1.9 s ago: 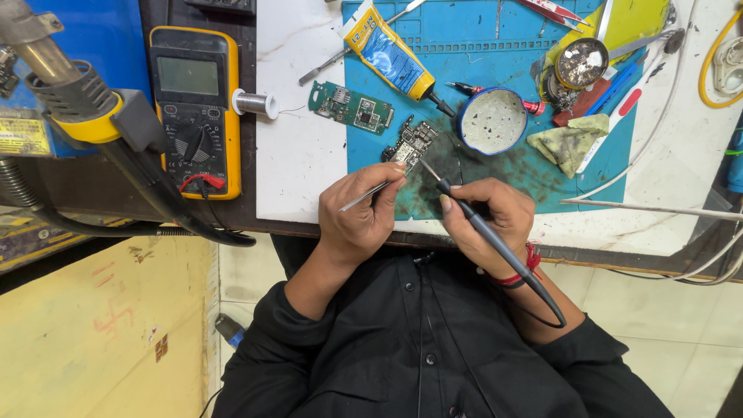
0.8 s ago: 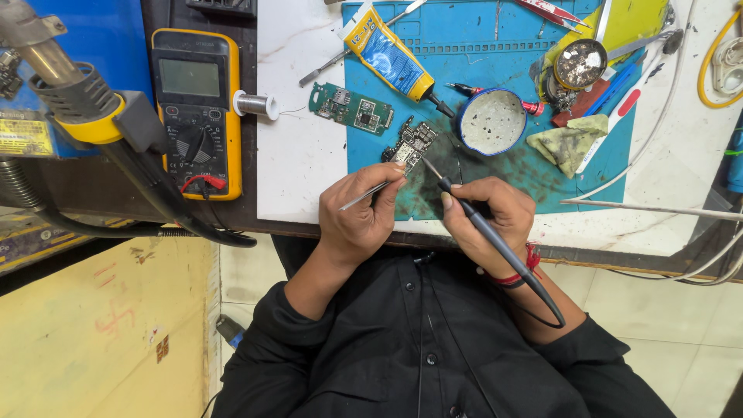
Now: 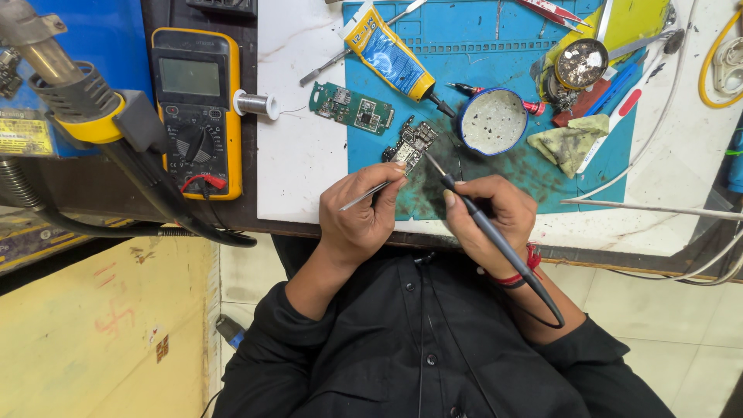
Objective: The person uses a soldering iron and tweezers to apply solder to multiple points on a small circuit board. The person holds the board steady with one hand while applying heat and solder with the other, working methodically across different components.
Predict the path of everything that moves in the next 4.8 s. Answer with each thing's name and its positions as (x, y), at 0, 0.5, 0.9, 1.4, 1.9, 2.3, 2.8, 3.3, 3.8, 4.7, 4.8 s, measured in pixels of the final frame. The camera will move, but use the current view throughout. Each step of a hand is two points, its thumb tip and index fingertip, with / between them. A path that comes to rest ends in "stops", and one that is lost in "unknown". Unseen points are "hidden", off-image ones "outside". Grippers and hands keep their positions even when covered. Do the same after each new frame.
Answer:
grey soldering iron: (484, 223) (474, 219) (446, 200) (492, 215) (496, 226) stops
metal tweezers: (371, 192) (367, 186) (360, 179) (356, 167) stops
left hand: (404, 178)/(397, 171) (401, 175)/(392, 168) (394, 170)/(386, 164) (396, 162)/(390, 151) (395, 164)/(389, 157) stops
right hand: (451, 194)/(461, 187) (443, 189)/(451, 164) (426, 173)/(432, 142) (449, 180)/(459, 171) (444, 189)/(452, 187) stops

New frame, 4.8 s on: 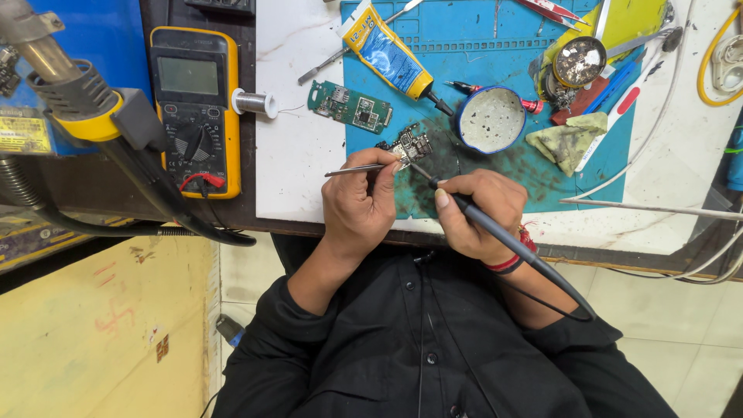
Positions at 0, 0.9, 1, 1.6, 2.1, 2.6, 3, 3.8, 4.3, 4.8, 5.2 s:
grey soldering iron: (490, 225) (486, 228) (485, 227) (482, 227) (481, 226) (484, 226) (482, 226) (469, 220) (445, 215) (475, 212) (491, 226)
right hand: (440, 190)/(447, 186) (439, 190)/(446, 186) (438, 190)/(445, 186) (437, 191)/(444, 186) (437, 191)/(444, 186) (440, 190)/(447, 184) (439, 190)/(445, 186) (433, 180)/(436, 158) (417, 185)/(425, 162) (440, 175)/(456, 161) (438, 191)/(443, 184)

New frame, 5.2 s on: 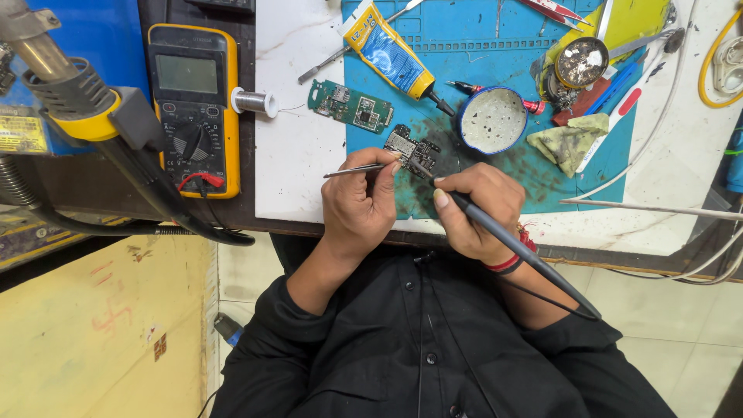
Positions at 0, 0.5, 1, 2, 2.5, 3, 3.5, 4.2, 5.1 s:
grey soldering iron: (491, 226) (489, 225) (489, 225) (491, 222) (490, 222) (490, 221) (490, 221) (488, 224) (444, 211)
right hand: (439, 191)/(444, 184) (438, 191)/(443, 184) (437, 192)/(442, 185) (441, 187)/(447, 180) (440, 186)/(445, 179) (440, 186)/(446, 177) (441, 187)/(446, 178) (440, 187)/(445, 178) (422, 180)/(421, 155)

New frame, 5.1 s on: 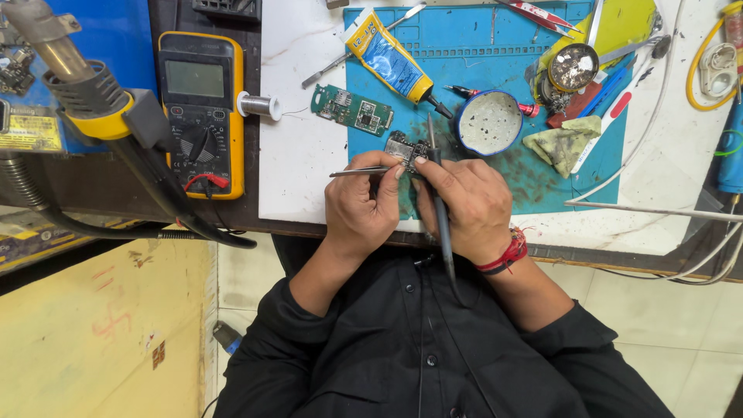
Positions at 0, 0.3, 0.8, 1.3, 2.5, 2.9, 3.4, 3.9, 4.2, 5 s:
grey soldering iron: (442, 212) (442, 209) (481, 213) (488, 226) stops
right hand: (421, 182)/(420, 158) (427, 179)/(423, 153) (445, 182)/(458, 169) (443, 191)/(449, 187) (442, 191)/(448, 189) (441, 191)/(450, 188) (443, 189)/(449, 186) (448, 187)/(453, 184) (446, 189)/(452, 189) (442, 191)/(449, 187)

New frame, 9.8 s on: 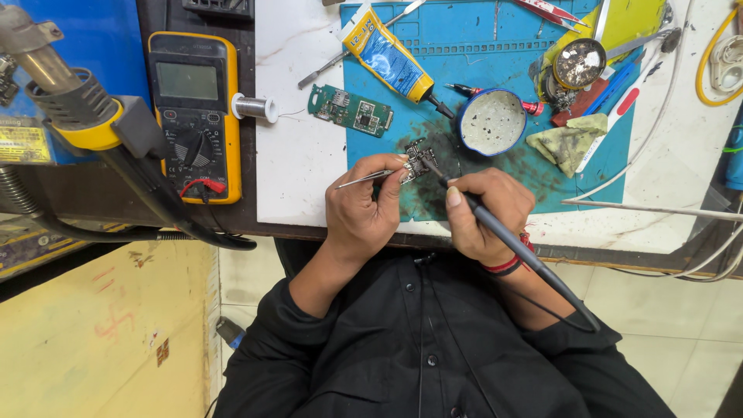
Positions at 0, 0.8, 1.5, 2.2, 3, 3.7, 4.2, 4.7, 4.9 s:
grey soldering iron: (495, 225) (497, 227) (496, 226) (453, 213) (484, 217) (502, 223) stops
metal tweezers: (369, 176) (375, 182) (375, 180) (357, 177) (341, 219) (362, 173) stops
left hand: (405, 170)/(397, 161) (409, 172)/(401, 165) (409, 172)/(401, 163) (396, 172)/(392, 165) (376, 194)/(364, 182) (396, 164)/(392, 155) stops
right hand: (453, 186)/(459, 184) (453, 185)/(459, 190) (454, 185)/(459, 190) (433, 172)/(432, 156) (447, 182)/(460, 152) (452, 186)/(456, 180) stops

